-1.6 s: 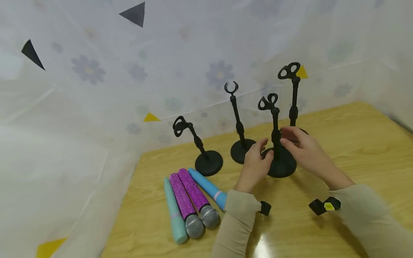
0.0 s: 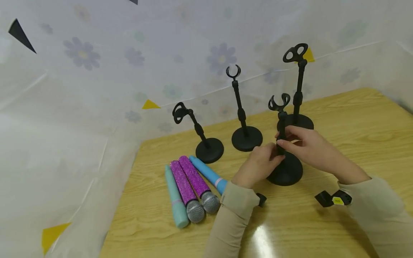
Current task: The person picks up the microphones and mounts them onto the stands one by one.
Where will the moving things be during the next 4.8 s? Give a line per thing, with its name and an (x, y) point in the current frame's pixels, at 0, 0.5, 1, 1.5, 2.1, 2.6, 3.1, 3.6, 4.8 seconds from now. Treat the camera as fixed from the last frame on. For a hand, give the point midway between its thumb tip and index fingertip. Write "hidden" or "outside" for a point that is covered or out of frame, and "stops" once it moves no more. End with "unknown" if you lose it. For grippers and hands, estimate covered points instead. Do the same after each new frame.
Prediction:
blue microphone: (212, 177) (212, 177) (212, 177) (212, 177) (212, 177) (212, 177) (227, 180) (235, 178) (259, 129)
left hand: (284, 156) (286, 157) (282, 161) (259, 161) (222, 166) (218, 171) (217, 176) (223, 177) (238, 135)

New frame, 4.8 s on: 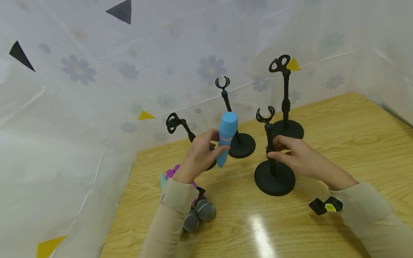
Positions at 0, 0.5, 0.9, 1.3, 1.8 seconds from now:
blue microphone: (225, 138) (231, 120) (237, 108) (247, 95) (263, 91)
left hand: (229, 142) (233, 122) (239, 111) (250, 99) (263, 96)

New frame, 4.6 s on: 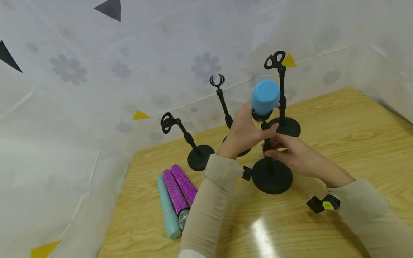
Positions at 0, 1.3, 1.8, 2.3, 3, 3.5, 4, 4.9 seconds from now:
blue microphone: (265, 100) (264, 102) (266, 100) (263, 101) (265, 98) (262, 100) (265, 119) (264, 119)
left hand: (277, 112) (272, 143) (279, 153) (274, 155) (273, 155) (272, 152) (274, 153) (270, 148)
right hand: (266, 146) (265, 155) (268, 166) stops

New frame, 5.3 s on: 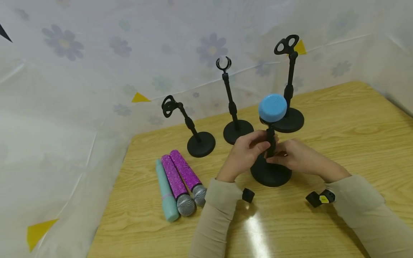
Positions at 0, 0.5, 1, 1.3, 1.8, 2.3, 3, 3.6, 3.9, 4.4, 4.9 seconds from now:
right hand: (270, 161) (269, 160) (270, 161) (269, 161) (269, 160) (268, 146) stops

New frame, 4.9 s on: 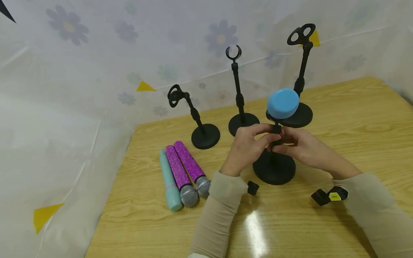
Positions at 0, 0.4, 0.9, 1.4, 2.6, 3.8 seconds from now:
black microphone stand: (276, 138) (276, 137) (276, 135) (276, 134) (277, 132) (278, 114)
blue microphone: (283, 105) (283, 103) (282, 100) (283, 101) (283, 96) (283, 75)
left hand: (282, 133) (283, 133) (283, 131) (281, 137) (276, 160) (279, 146)
right hand: (273, 142) (273, 142) (273, 140) (283, 143) (279, 157) (288, 128)

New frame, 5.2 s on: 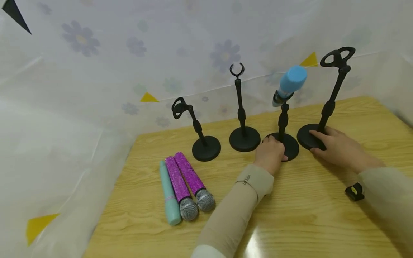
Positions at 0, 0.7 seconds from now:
black microphone stand: (283, 120) (283, 107)
blue microphone: (290, 84) (288, 72)
left hand: (286, 152) (288, 139)

